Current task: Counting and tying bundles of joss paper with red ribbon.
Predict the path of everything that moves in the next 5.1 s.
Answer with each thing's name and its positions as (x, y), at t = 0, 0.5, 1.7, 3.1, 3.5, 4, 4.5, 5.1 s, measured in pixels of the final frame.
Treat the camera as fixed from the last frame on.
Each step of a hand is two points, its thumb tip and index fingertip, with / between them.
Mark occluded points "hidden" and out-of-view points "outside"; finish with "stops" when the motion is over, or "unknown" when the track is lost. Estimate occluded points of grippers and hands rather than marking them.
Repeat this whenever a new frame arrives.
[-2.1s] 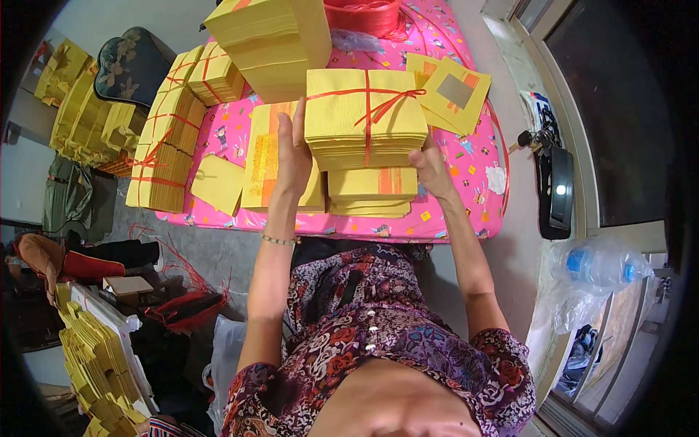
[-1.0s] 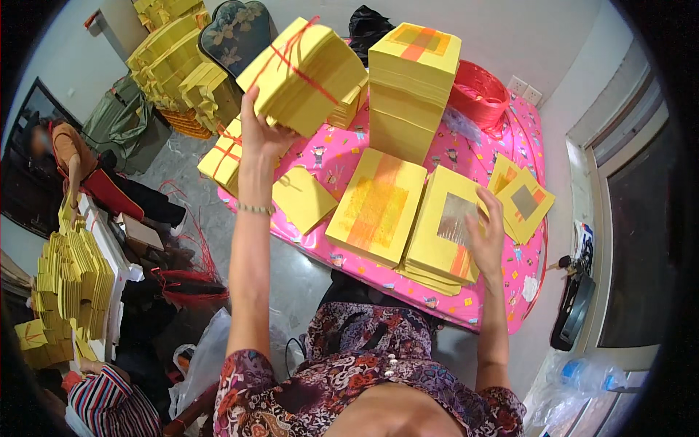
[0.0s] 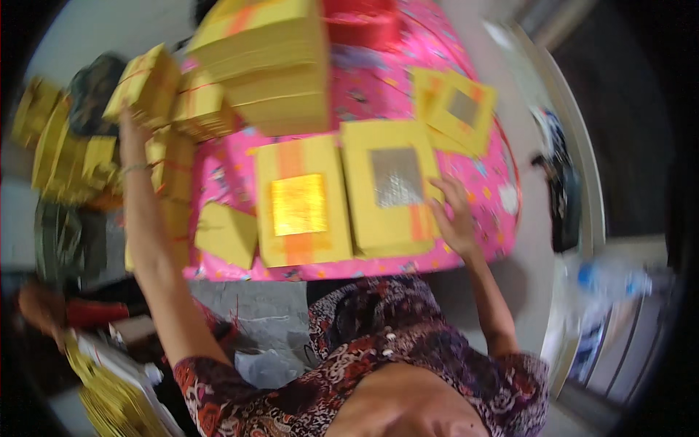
yellow joss paper bundle tied with red ribbon: (145, 87) (161, 83) stops
crumpled beige tissue: hidden hidden (557, 217) (412, 231) (403, 220) (403, 225) (417, 248) (437, 313)
left hand: (131, 99)/(136, 99) (218, 128)/(220, 116) (556, 210)/(555, 198) (403, 230)/(402, 213) (387, 222)/(386, 219) (389, 225)/(384, 213) (403, 250)/(420, 240) (486, 304)/(457, 301)
right hand: (434, 201)/(435, 182) (502, 214)/(505, 204) (564, 233)/(569, 223) (426, 223)/(420, 221) (416, 228)/(413, 215) (417, 233)/(412, 222) (426, 243)/(417, 228) outside/(543, 426)

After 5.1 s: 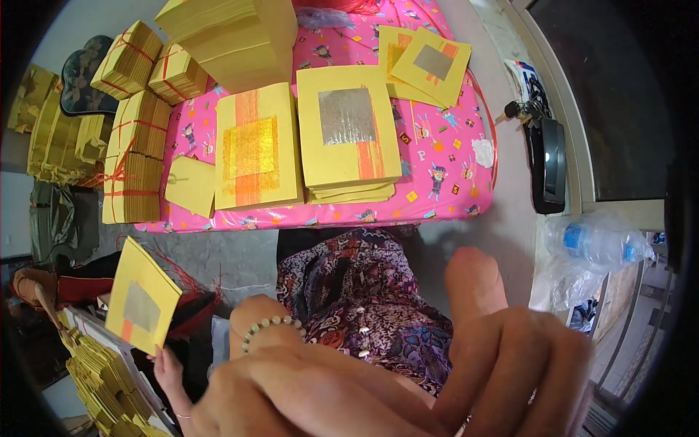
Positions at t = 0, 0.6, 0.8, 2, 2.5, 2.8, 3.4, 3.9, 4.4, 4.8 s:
crumpled beige tissue: (387, 246) (394, 381) outside (524, 343) (503, 254) (503, 238) (511, 209) (522, 169) (548, 172) hidden
black smartphone: (554, 160) (554, 160) (554, 160) (554, 160) (554, 160) (554, 160) (554, 160) (656, 217) (607, 193) (597, 182)
thin stack of yellow joss paper with silver foil: (142, 297) (142, 297) (142, 297) (292, 182) (353, 71) (455, 64) (457, 78) stops
left hand: (304, 26)/(277, 54) (575, 381)/(580, 362) (324, 325)/(302, 298) (294, 214)/(298, 211) (315, 98)/(306, 76) (435, 58)/(429, 48) (485, 106)/(479, 81) (518, 166)/(518, 155) (545, 168)/(545, 161) (563, 188)/(564, 182)
right hand: outside/(528, 433) outside outside (559, 312)/(540, 325) (507, 238)/(504, 238) (509, 228)/(508, 221) (512, 204)/(517, 197) (555, 203)/(572, 201) (557, 205)/(571, 195) (567, 207)/(575, 196)

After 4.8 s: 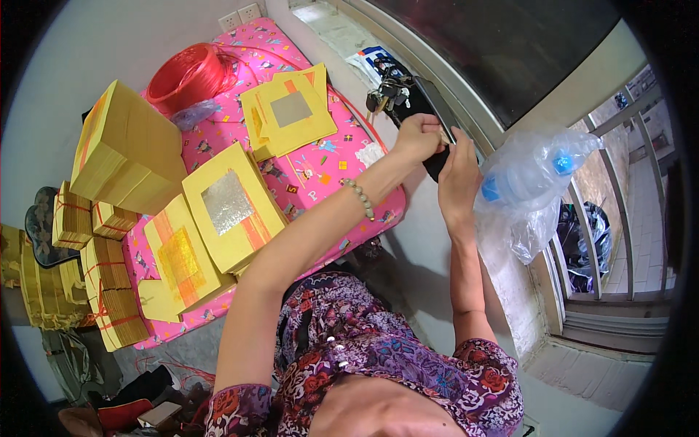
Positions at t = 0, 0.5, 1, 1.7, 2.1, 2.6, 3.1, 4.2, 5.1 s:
thin stack of yellow joss paper with silver foil: (292, 110) (292, 110) (295, 110) (300, 107) (296, 105) (259, 84) (189, 199) (218, 204) (207, 193)
loose yellow joss paper sheets with silver foil: (318, 75) (318, 75) (318, 75) (321, 76) (303, 61) (299, 24) (212, 106) hidden hidden
left hand: (441, 132)/(441, 124) (409, 151)/(404, 131) (266, 234)/(257, 212) (262, 242)/(253, 227) (263, 241)/(255, 226) (261, 239)/(227, 221) (202, 252)/(182, 233) (198, 244)/(182, 233) (187, 236)/(169, 234)
right hand: (452, 148)/(455, 131) (441, 157)/(444, 134) (317, 109)/(342, 97) (315, 105)/(326, 97) (311, 91)/(324, 80) (282, 58)/(278, 53) (194, 186)/(196, 173) (267, 149)/(259, 143) (261, 155)/(253, 145)

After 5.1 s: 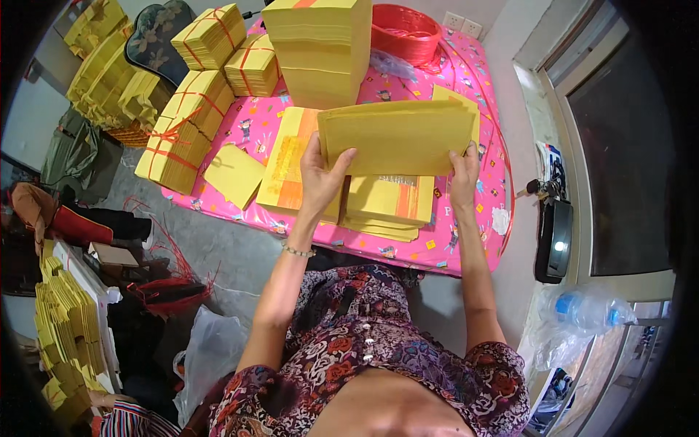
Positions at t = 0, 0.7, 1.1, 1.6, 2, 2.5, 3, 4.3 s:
thin stack of yellow joss paper with silver foil: (398, 138) (397, 163) (400, 158) (392, 134) (379, 147) (383, 182) (384, 181) (372, 177)
left hand: (352, 151)/(336, 134) (357, 173)/(340, 147) (358, 164)/(344, 138) (346, 148)/(337, 136) (353, 182)/(363, 172) (378, 221)/(385, 214) (393, 190)/(392, 181) (388, 188)/(387, 185)
right hand: (453, 152)/(452, 139) (453, 173)/(462, 152) (453, 168)/(463, 144) (449, 131)/(449, 119) (423, 118)/(419, 105) (437, 166)/(423, 166) (411, 180)/(417, 160) (395, 225)/(405, 189)

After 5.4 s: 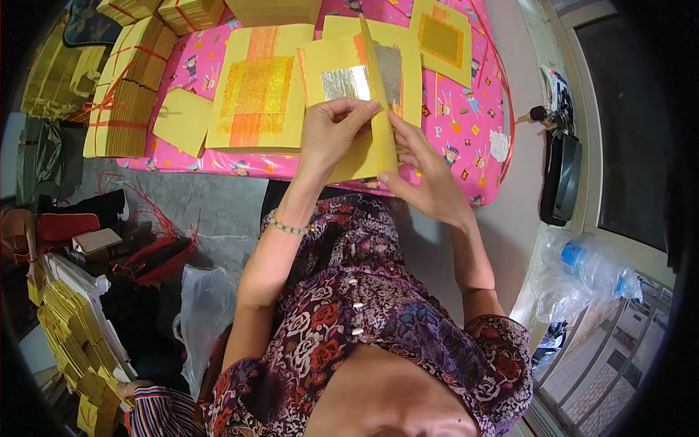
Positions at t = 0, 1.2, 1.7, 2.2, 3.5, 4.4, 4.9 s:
left hand: (375, 105)/(376, 110) (379, 106)/(377, 114) (380, 106)/(377, 114) (380, 106)/(377, 112) (394, 121)/(387, 121) stops
right hand: (385, 178)/(394, 115) (389, 161)/(404, 119) (416, 148)/(415, 114) (392, 169)/(406, 121) (387, 180)/(403, 125) (406, 156)/(414, 117) (387, 177)/(403, 122)

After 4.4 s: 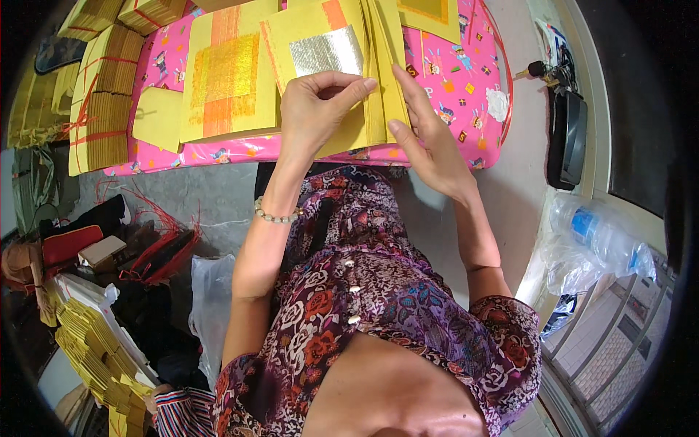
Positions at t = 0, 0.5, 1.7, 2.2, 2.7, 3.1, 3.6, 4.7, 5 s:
right hand: (392, 122)/(396, 77) (373, 146)/(385, 84) (380, 132)/(387, 85) (391, 126)/(390, 85) (384, 144)/(389, 83) (380, 146)/(388, 83) (379, 143)/(389, 82) (390, 130)/(400, 72) (387, 126)/(401, 74)

